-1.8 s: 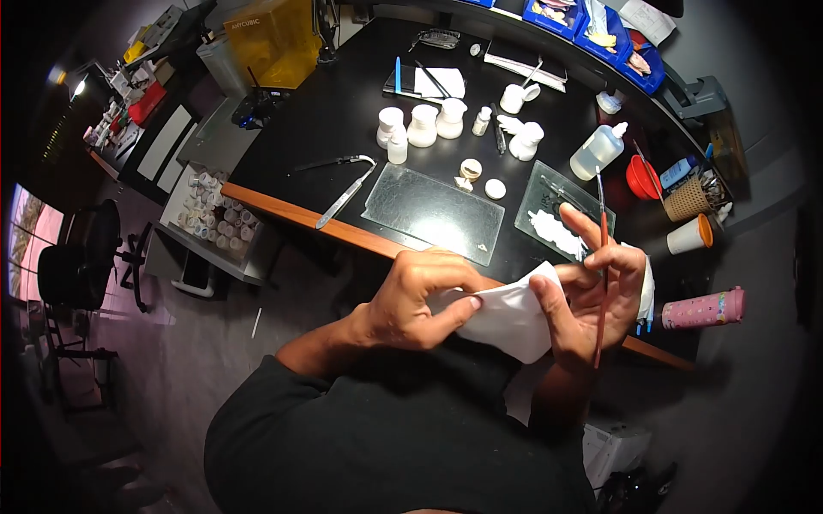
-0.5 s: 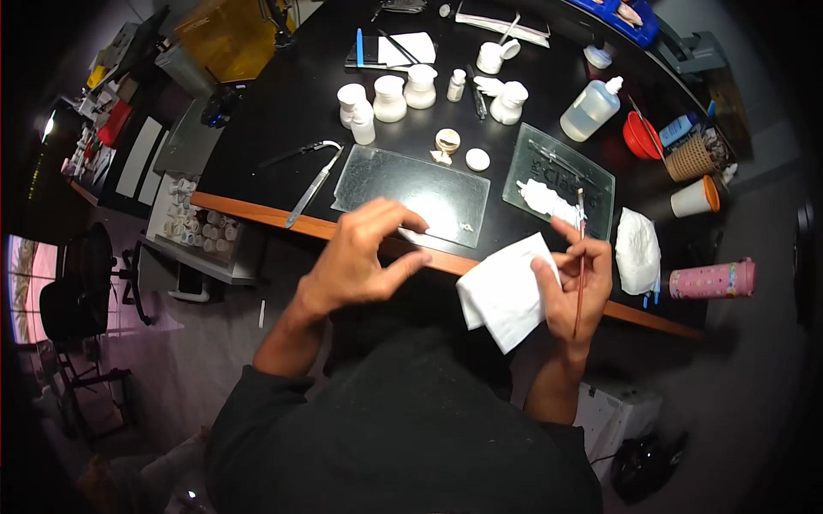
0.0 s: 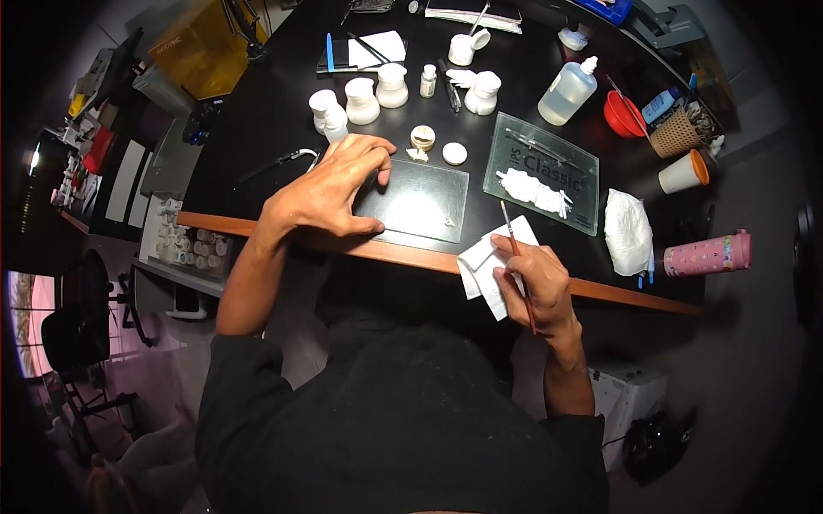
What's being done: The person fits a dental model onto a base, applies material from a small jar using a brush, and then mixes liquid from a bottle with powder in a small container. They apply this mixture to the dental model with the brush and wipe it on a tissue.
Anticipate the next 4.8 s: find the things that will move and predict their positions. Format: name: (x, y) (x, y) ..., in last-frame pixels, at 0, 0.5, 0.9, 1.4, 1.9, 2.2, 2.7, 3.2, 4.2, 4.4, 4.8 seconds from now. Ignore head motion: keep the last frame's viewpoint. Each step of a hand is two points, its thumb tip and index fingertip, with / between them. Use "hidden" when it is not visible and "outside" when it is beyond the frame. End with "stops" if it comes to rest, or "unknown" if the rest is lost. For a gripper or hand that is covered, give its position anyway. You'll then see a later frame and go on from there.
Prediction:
white folded tissue: (492, 266) (498, 257) (484, 247) (441, 203) (455, 207) stops
thin red-handled brush: (518, 265) (529, 260) (517, 249) (485, 218) (501, 213) (519, 245) (523, 263) (524, 261) (556, 132) (557, 134) (522, 142)
clear rectangular glass slab: (405, 199) (401, 201) (395, 196) (400, 204) (403, 203) (398, 202) (385, 196) (368, 193) stops
flat metal scalpel: hidden hidden hidden hidden hidden hidden hidden (301, 190) (302, 195) (298, 197) (283, 197)
metal locking tweezers: (540, 148) (540, 148) (540, 148) (540, 148) (540, 148) (540, 148) (540, 148) (540, 148) (529, 141) (528, 149) (439, 115)
left hand: (372, 228)/(376, 183) (362, 228)/(378, 178) (359, 222)/(371, 166) (354, 233)/(366, 178) (360, 229)/(374, 176) (362, 230)/(375, 181) (364, 231)/(372, 188) (288, 206)/(278, 182) (290, 209)/(286, 200) (288, 207)/(283, 199) (417, 154)/(417, 128)
right hand: (501, 271)/(513, 268) (506, 259)/(517, 249) (488, 245)/(505, 228) (464, 218)/(474, 202) (502, 220)/(494, 208) (507, 231)/(501, 232) (506, 248)/(500, 244) (514, 248)/(506, 244) (551, 149)/(558, 142) (550, 149)/(559, 145) (455, 135)/(496, 137)

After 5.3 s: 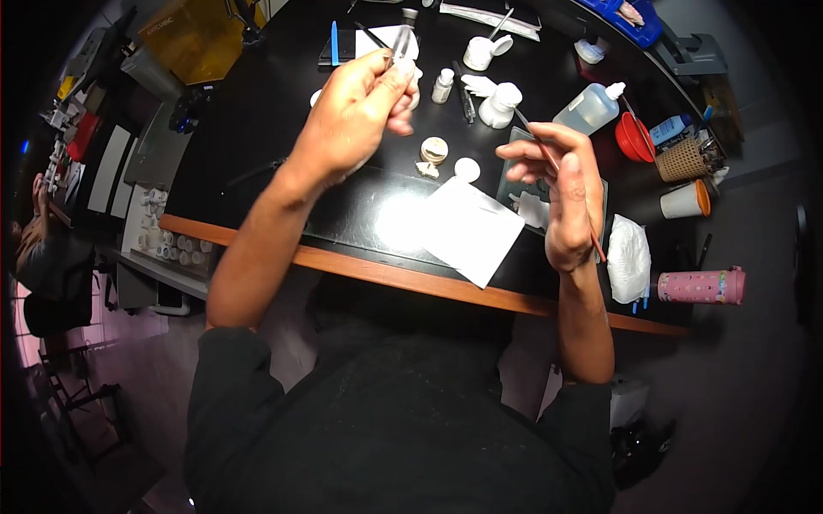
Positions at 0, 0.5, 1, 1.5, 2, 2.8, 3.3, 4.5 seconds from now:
thin red-handled brush: (561, 180) (544, 202) (532, 210) (543, 207) (548, 199) (547, 206) (577, 196) hidden
metal locking tweezers: (403, 41) (431, 108) (439, 123) (421, 130) (421, 145) (431, 156) (427, 154) (404, 98)
small open jar of tan paste: (433, 152) (433, 152) (437, 149) (433, 163) (430, 184) (423, 195) (414, 198) (405, 210)
translucent squeeze bottle: (588, 111) (588, 111) (588, 111) (588, 111) (588, 111) (588, 111) (588, 111) (609, 108)
small white bottle cap: (619, 89) (619, 89) (619, 89) (619, 89) (619, 89) (619, 89) (619, 89) (644, 70)
left hand: (412, 69)/(425, 94) (405, 157)/(414, 136) (422, 163)/(446, 140) (414, 176)/(438, 149) (410, 200)/(422, 174) (413, 212)/(426, 179) (398, 212)/(415, 184) (438, 147)/(391, 136)
right hand: (559, 154)/(530, 140) (524, 182)/(516, 171) (512, 190)/(505, 184) (512, 189)/(511, 180) (512, 187)/(509, 183) (513, 192)/(508, 191) (570, 174)/(544, 161) (589, 100)/(637, 97)

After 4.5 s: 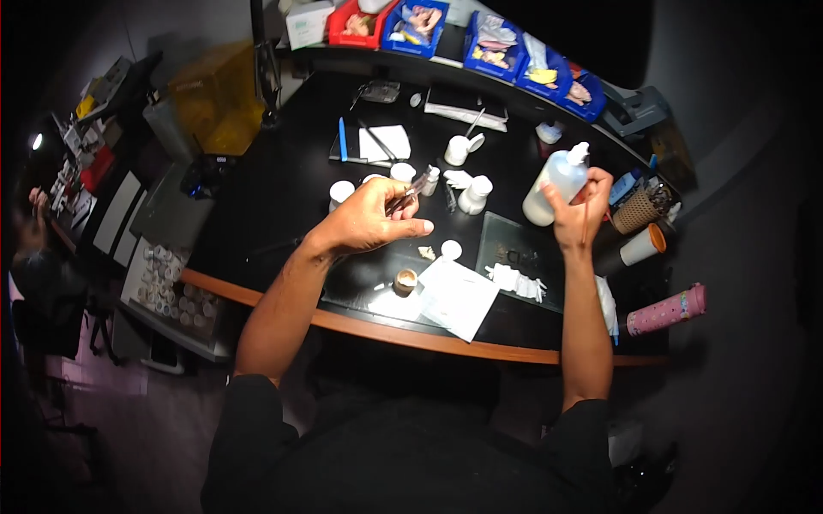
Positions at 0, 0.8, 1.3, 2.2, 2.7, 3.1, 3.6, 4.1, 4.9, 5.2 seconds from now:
thin red-handled brush: hidden (512, 282) (504, 292) (509, 306) (492, 291) (466, 283) (463, 285) (464, 287) (511, 300) (486, 309)
metal locking tweezers: (408, 195) (481, 168) (425, 209) (385, 203) (392, 249) (409, 256) (408, 261) (406, 263) (378, 249) (375, 227)
translucent squeeze bottle: (556, 186) (479, 259) (470, 277) (479, 287) (477, 285) (455, 278) (451, 280) (453, 281) (485, 293) (457, 295)
small white bottle cap: (581, 149) (524, 197) (468, 242) (416, 238) hidden hidden hidden hidden (380, 264) (412, 251)
left hand: (433, 231)/(400, 223) (527, 215)/(482, 206) (469, 251)/(459, 234) (411, 241)/(389, 237) (400, 294)/(386, 261) (404, 290)/(398, 265) (405, 289)/(401, 265) (404, 287)/(400, 264) (378, 267)/(375, 252) (418, 256)/(413, 249)
right hand: (541, 183)/(579, 171) (461, 276)/(501, 240) (455, 295)/(492, 261) (459, 306)/(500, 273) (477, 306)/(487, 264) (471, 296)/(462, 264) (471, 288)/(459, 266) (471, 288)/(461, 268) (470, 315)/(498, 270) (451, 320)/(477, 279)

